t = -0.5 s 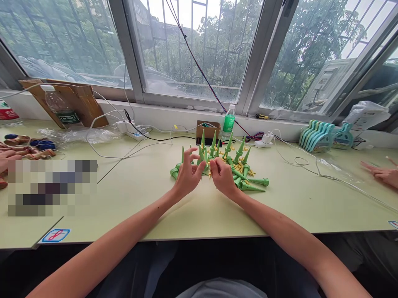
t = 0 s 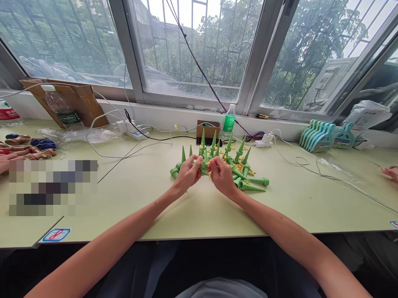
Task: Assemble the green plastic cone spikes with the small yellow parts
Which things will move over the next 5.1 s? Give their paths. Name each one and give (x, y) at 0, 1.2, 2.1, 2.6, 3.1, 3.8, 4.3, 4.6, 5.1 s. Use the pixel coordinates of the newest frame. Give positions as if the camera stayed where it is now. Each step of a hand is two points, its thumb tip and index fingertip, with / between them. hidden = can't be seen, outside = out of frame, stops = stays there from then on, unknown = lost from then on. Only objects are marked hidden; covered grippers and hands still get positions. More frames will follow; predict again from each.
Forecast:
green plastic cone spike: (201, 165) (201, 168) (204, 166) (206, 165) (205, 161) (204, 161) (193, 163) (199, 165) (204, 166)
left hand: (203, 157)/(202, 164) (207, 163)/(202, 157) (202, 157)/(202, 164) (205, 161)/(203, 159) (209, 167)/(203, 154) (206, 163)/(204, 158) (198, 155)/(198, 160) (202, 156)/(201, 162) (205, 159)/(202, 162)

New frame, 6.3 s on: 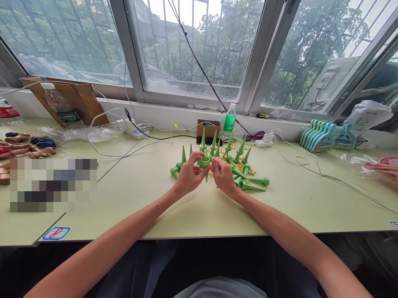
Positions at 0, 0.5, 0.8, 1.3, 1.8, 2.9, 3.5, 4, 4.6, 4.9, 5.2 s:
green plastic cone spike: (206, 166) (203, 162) (207, 157) (202, 163) (205, 164) (205, 161) (204, 160) (205, 160) (205, 162) (199, 163) (205, 164)
left hand: (211, 168)/(205, 158) (210, 166)/(203, 156) (209, 164)/(202, 156) (200, 154)/(203, 160) (203, 157)/(204, 162) (209, 165)/(203, 154) (209, 167)/(204, 157) (208, 167)/(204, 159) (209, 168)/(206, 164) (204, 160)/(202, 160) (205, 157)/(203, 161)

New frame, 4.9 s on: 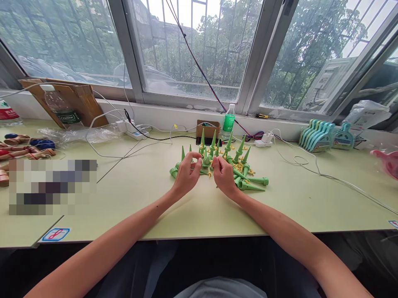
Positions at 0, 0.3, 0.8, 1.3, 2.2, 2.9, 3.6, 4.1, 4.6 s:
green plastic cone spike: (198, 164) (204, 165) (207, 168) (208, 171) (205, 166) (203, 165) (202, 164) (205, 165) (206, 166)
left hand: (203, 160)/(202, 160) (204, 158)/(203, 161) (208, 163)/(203, 159) (211, 170)/(205, 162) (209, 170)/(207, 167) (208, 168)/(205, 161) (199, 155)/(202, 178) (203, 158)/(206, 179) (205, 161)/(206, 173)

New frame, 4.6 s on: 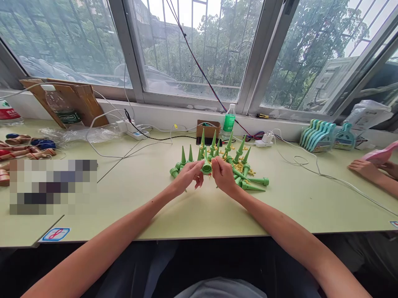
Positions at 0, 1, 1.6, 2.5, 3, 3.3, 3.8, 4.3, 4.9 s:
green plastic cone spike: (206, 166) (203, 160) (201, 164) (202, 165) (204, 171) (205, 170) (204, 165) (206, 158) (202, 164)
left hand: (205, 161)/(206, 173) (209, 170)/(205, 169) (205, 168)/(206, 163) (202, 161)/(198, 164) (206, 169)/(200, 165) (207, 172)/(202, 168) (207, 170)/(203, 166) (203, 160)/(200, 166) (200, 157)/(204, 177)

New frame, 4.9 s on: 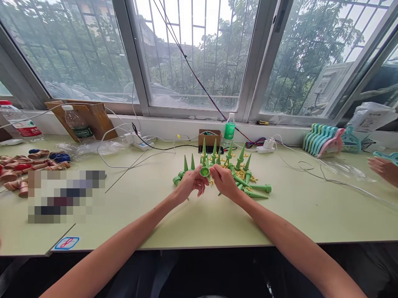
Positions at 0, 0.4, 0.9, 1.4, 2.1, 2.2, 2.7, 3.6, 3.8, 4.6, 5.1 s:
left hand: (202, 165)/(207, 185) (206, 170)/(206, 183) (211, 179)/(211, 174) (208, 177)/(212, 172) (209, 174)/(206, 168) (207, 172)/(206, 168) (207, 171)/(204, 171) (211, 177)/(206, 175) (208, 174)/(203, 172) (197, 161)/(200, 169) (200, 164)/(203, 171)

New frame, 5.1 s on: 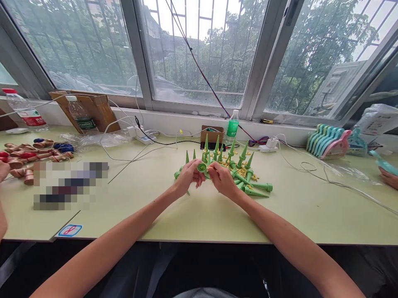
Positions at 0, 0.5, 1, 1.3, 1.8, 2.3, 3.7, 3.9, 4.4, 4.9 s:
green plastic cone spike: (201, 168) (203, 171) (205, 169) (207, 165) (207, 164) (208, 165) (206, 170) (207, 171) stops
left hand: (202, 160)/(204, 167) (204, 164)/(204, 165) (205, 166)/(205, 162) (208, 169)/(206, 160) (209, 172)/(206, 156) (208, 172)/(208, 164) (207, 165)/(206, 167) (208, 167)/(206, 168) (211, 173)/(205, 172) (208, 173)/(207, 173)

